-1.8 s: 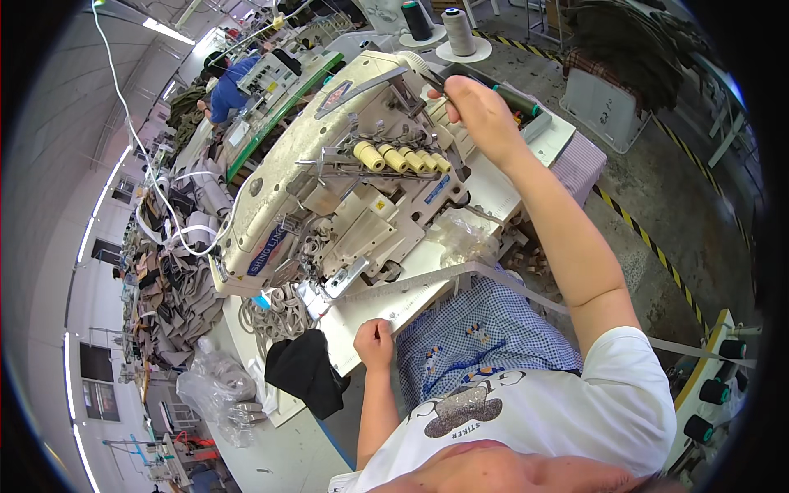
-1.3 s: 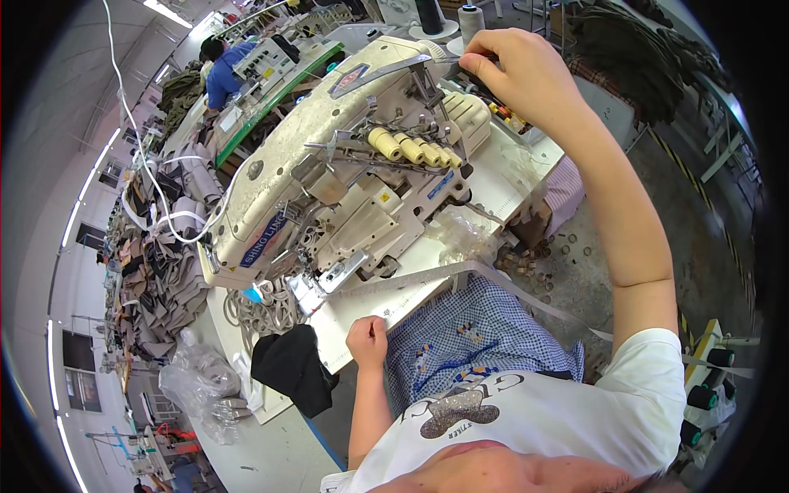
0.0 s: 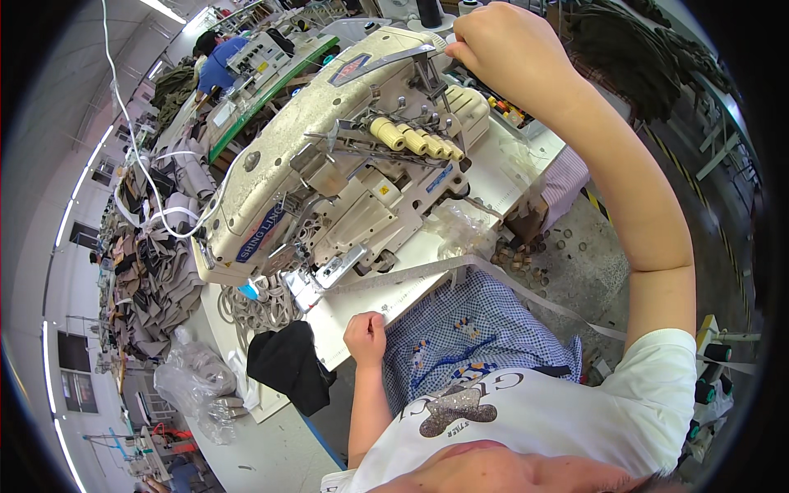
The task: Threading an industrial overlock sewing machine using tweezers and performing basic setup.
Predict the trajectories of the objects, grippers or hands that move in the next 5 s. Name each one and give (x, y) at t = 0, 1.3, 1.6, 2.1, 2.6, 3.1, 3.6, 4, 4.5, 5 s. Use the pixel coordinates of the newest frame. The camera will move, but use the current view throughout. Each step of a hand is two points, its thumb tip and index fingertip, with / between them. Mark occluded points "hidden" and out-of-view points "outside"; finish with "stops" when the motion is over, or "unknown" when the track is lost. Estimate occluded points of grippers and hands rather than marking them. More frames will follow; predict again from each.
black thread snips: (441, 51) (492, 96) (557, 75) (512, 65) (499, 92) (493, 100) (500, 180) stops
right hand: (455, 49)/(483, 50) (491, 105)/(489, 106) (524, 70)/(508, 60) (463, 80)/(442, 68) (482, 81)/(463, 72) (479, 106)/(459, 94) (505, 196)/(506, 180) (513, 171)/(513, 154) (542, 122)/(535, 112) (530, 131)/(523, 127)

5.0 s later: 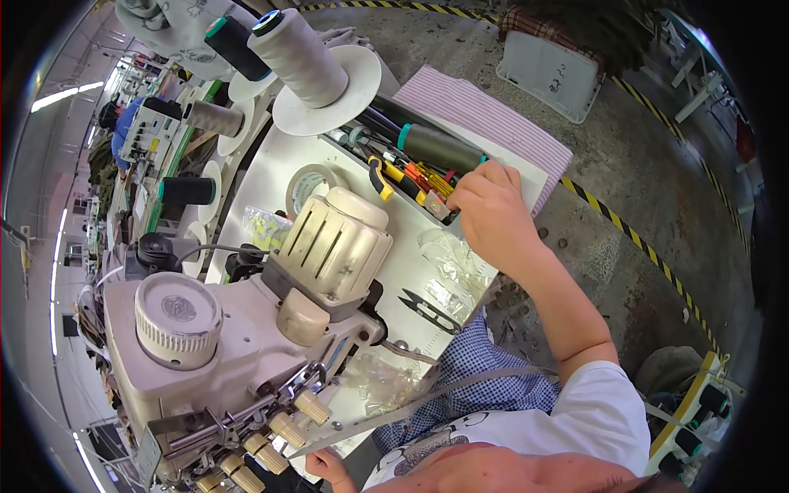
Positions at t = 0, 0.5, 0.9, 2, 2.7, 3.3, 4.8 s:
red-handled screwdriver: (433, 180) (433, 180) (442, 205) (477, 319) (469, 392) (457, 452) (100, 475)
left hand: (314, 447)/(327, 454) (314, 443)/(327, 448) (321, 437)/(329, 441) (329, 428)/(333, 432) stops
right hand: (468, 207)/(456, 205) (457, 201)/(444, 198) (410, 164)/(409, 162) (525, 252)/(507, 275) (461, 455)/(445, 449) (474, 457)/(469, 447) unknown

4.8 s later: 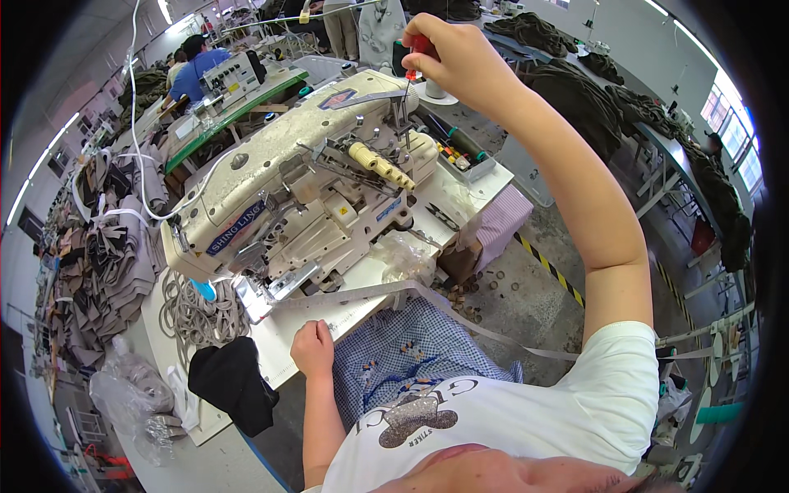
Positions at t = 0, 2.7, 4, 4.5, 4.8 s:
red-handled screwdriver: (413, 62) (398, 78) (395, 83) (394, 82) (395, 73)
left hand: (322, 323)/(319, 331) (320, 325)/(318, 332) (435, 211)/(447, 207) (397, 149)/(407, 143) (400, 149)/(408, 146)
right hand: (405, 56)/(410, 43) (387, 62)/(385, 50) (387, 66)/(389, 61) (385, 70)/(384, 61) (385, 59)/(384, 50)

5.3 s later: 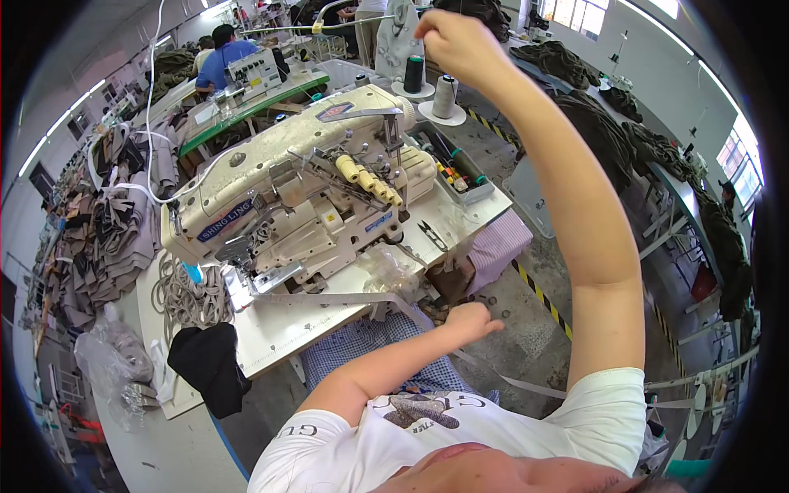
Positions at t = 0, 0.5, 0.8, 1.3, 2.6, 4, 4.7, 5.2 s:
left hand: (485, 329)/(485, 319) (453, 319)/(456, 312) (419, 275)/(424, 269) (405, 262)/(411, 260) (307, 309)/(311, 307) (276, 323)/(286, 326) (281, 323)/(289, 327) (283, 324)/(290, 328)
right hand: (424, 36)/(420, 31) (381, 87)/(394, 93) (380, 82)/(390, 87) (385, 84)/(394, 86) (386, 83)/(395, 84) (380, 93)/(389, 96) (386, 83)/(396, 96) (413, 34)/(407, 22)

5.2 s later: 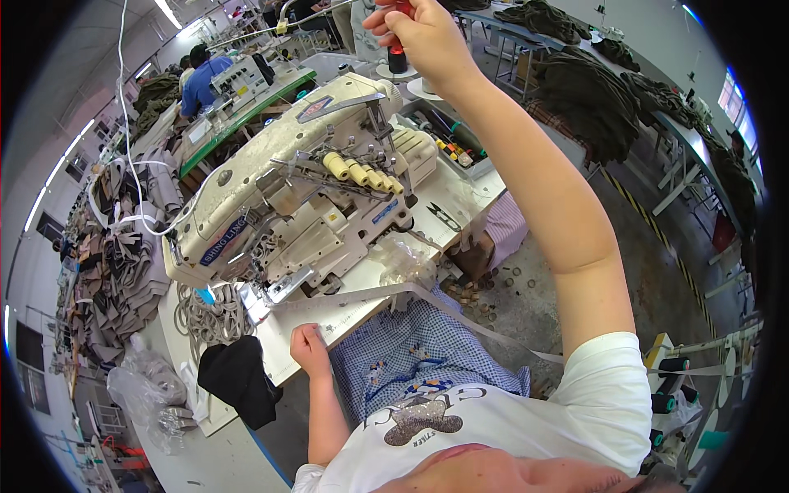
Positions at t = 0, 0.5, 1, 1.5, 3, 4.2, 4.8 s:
black thread snips: (444, 217) (444, 217) (444, 217) (444, 217) (444, 217) (439, 146) (410, 103)
red-handled screwdriver: (401, 20) (377, 46) (384, 49) (393, 53) (389, 335) hidden hidden
left hand: (307, 326)/(315, 329) (309, 326)/(316, 329) (309, 326)/(317, 330) (310, 327)/(317, 330) (376, 328)/(379, 319) (302, 321)/(312, 323) (305, 321)/(313, 323)
right hand: (385, 12)/(376, 2) (365, 19)/(354, 11) unknown

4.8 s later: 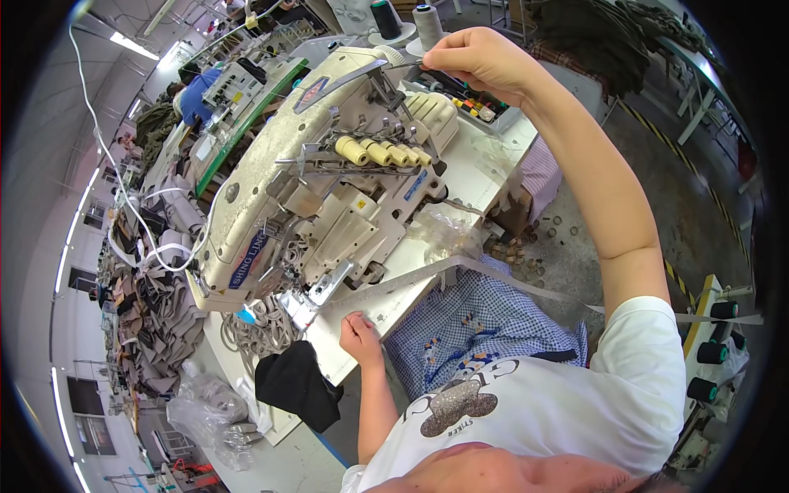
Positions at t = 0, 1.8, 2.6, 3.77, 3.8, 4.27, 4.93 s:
black thread snips: (414, 64) (415, 69) (472, 178) (472, 193) stops
right hand: (425, 61)/(429, 71) (419, 77)/(421, 59) (473, 181)/(478, 171) (367, 52)/(378, 56) (368, 52)/(378, 55) (376, 53)/(377, 55) (372, 58)/(373, 55)

